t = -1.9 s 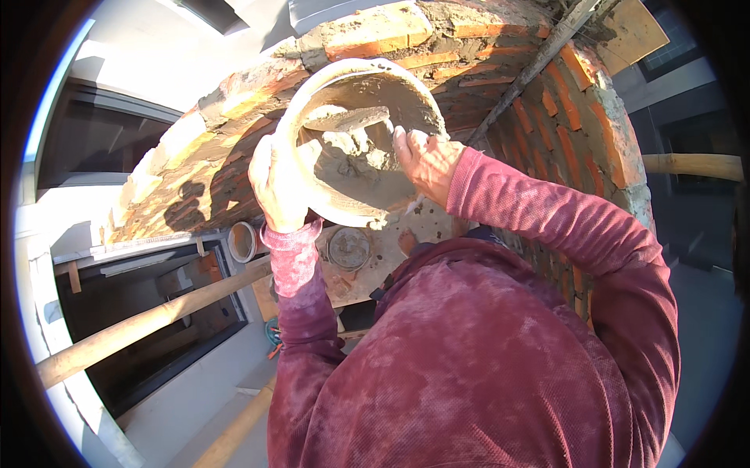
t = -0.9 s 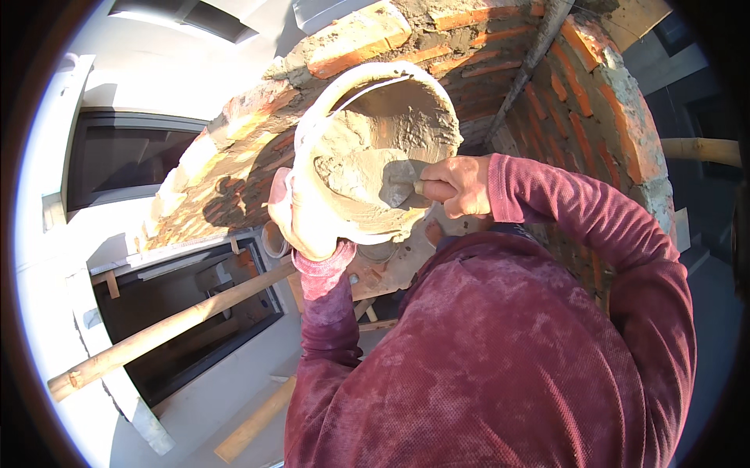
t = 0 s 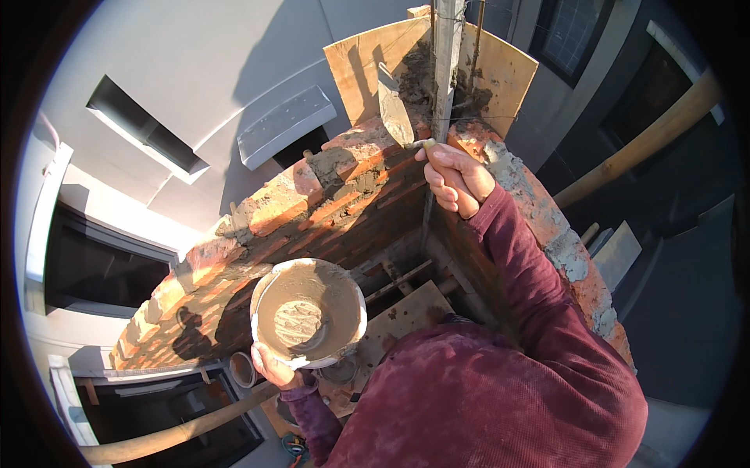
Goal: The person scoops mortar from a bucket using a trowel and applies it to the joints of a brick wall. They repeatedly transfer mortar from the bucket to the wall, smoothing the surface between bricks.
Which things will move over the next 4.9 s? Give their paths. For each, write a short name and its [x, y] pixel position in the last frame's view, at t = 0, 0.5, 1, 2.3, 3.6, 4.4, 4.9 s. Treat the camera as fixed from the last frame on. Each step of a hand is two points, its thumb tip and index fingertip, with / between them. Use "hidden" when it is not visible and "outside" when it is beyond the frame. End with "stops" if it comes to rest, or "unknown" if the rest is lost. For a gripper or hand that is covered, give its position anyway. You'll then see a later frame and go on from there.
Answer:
steel trowel with wooden handle: [397, 119] [413, 95] [397, 96] [385, 117] [394, 94] [368, 165] [424, 276]
nearly empty white-rimmed mortar bucket: [308, 312] [307, 312] [298, 310] [295, 327] [292, 349] [312, 394] [362, 418]
left hand: [253, 345]/[258, 336] [253, 337]/[258, 329] [242, 327]/[252, 320] [251, 335]/[259, 328] [260, 338]/[267, 334] [287, 409]/[287, 404] [358, 435]/[358, 437]
right hand: [442, 151]/[423, 158] [437, 92]/[427, 98] [411, 90]/[399, 94] [395, 104]/[388, 109] [402, 91]/[386, 95] [393, 227]/[389, 221] [448, 295]/[450, 290]

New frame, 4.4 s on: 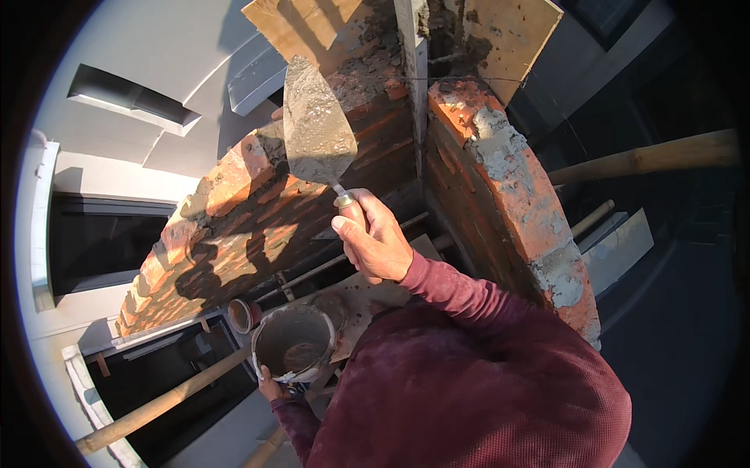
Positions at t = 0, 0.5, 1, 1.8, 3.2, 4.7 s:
steel trowel with wooden handle: [320, 138] [408, 243] [397, 252] [325, 287] [384, 270] [414, 267]
nearly empty white-rimmed mortar bucket: [293, 343] [340, 367] [314, 371] [239, 353] [253, 324] [253, 324]
white-rimmed bucket full of mortar: [278, 346] [278, 346] [278, 346] [278, 346] [291, 353] [385, 269]
left hand: [263, 363]/[264, 357] [333, 386]/[334, 386] [310, 396]/[314, 394] [238, 373]/[243, 370] [288, 362]/[293, 355] [381, 279]/[385, 280]
right hand: [343, 219]/[344, 207] [430, 269]/[433, 263] [414, 257]/[419, 250] [337, 296]/[344, 284] [397, 284]/[403, 279] [430, 283]/[433, 277]

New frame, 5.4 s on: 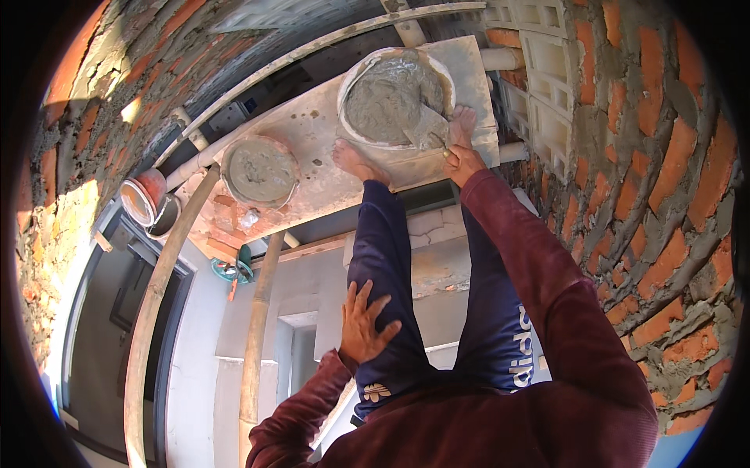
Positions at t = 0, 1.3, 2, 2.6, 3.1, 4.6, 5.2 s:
steel trowel with wooden handle: [429, 129] hidden [557, 161] [424, 105] [412, 117] hidden [502, 164]
left hand: [390, 311]/[381, 287] [311, 261]/[304, 241] [407, 321]/[370, 278] [376, 302]/[356, 277] [368, 300]/[349, 277] [301, 284]/[279, 249] [369, 312]/[345, 271]

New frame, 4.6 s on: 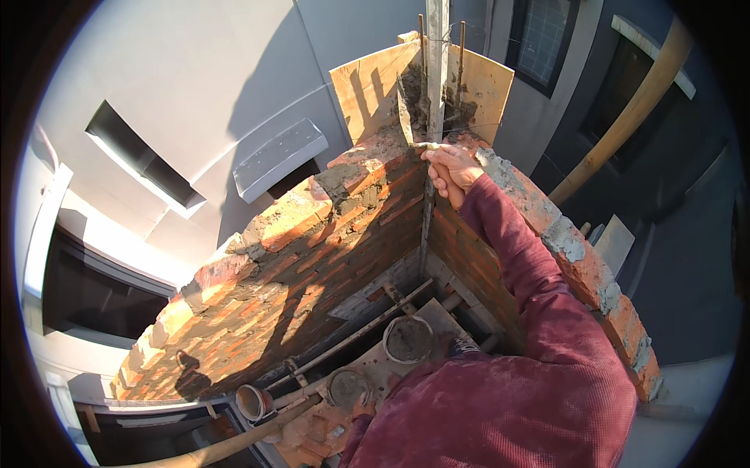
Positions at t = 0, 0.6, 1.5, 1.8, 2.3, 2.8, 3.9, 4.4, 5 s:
steel trowel with wooden handle: [405, 122] [424, 328] [417, 357] [421, 351] [400, 286] [397, 121] [383, 112] [370, 108] [381, 109]
left hand: [375, 399]/[365, 391] [415, 428]/[401, 420] [410, 433]/[397, 425] [409, 428]/[396, 420] [398, 403]/[388, 395] [381, 396]/[375, 386] [365, 394]/[359, 389] [369, 397]/[362, 392] [380, 397]/[375, 393]
right hand: [428, 155]/[428, 160] [445, 341]/[449, 334] [426, 368]/[429, 368] [433, 367]/[438, 365] [442, 316]/[445, 305] [418, 150]/[416, 160] [389, 116]/[378, 121] [373, 110]/[362, 115] [417, 169]/[421, 160]

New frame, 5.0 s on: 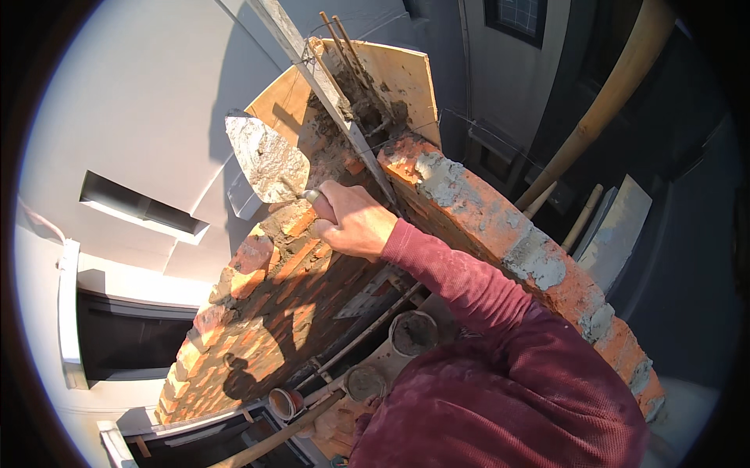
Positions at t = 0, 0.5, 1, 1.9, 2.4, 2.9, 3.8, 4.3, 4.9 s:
steel trowel with wooden handle: [272, 164] outside [380, 4] [386, 9] [382, 37] [436, 50] [432, 146] [435, 328] [424, 345]
left hand: [380, 396]/[378, 391] [393, 391]/[392, 385] [377, 403]/[376, 399] [385, 390]/[384, 386] [390, 391]/[389, 386] [396, 390]/[393, 386] [435, 402]/[435, 395] [421, 423]/[410, 412] [415, 426]/[407, 414]
right hand: [325, 217]/[332, 202] [457, 22]/[474, 23] [416, 46]/[428, 39] [415, 41]/[425, 39] [424, 41]/[428, 40] [428, 46]/[438, 48] [477, 242]/[474, 207] [446, 340]/[449, 335] [425, 356]/[429, 355]

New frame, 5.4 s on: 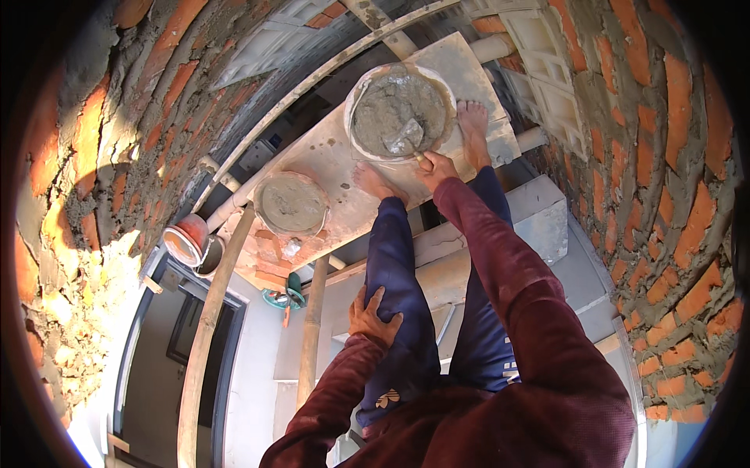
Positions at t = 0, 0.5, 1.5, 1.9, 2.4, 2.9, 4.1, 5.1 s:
steel trowel with wooden handle: [407, 138] [427, 230] hidden [452, 123] [404, 135] [414, 143] hidden [414, 143]
left hand: [400, 318]/[380, 290] [389, 302]/[365, 274] [373, 311]/[363, 286] [411, 329]/[373, 291] [399, 319]/[375, 293] [396, 310]/[371, 281] [385, 312]/[354, 271] [395, 320]/[373, 291]
right hand: [417, 164]/[424, 163] [490, 298]/[499, 290] unknown

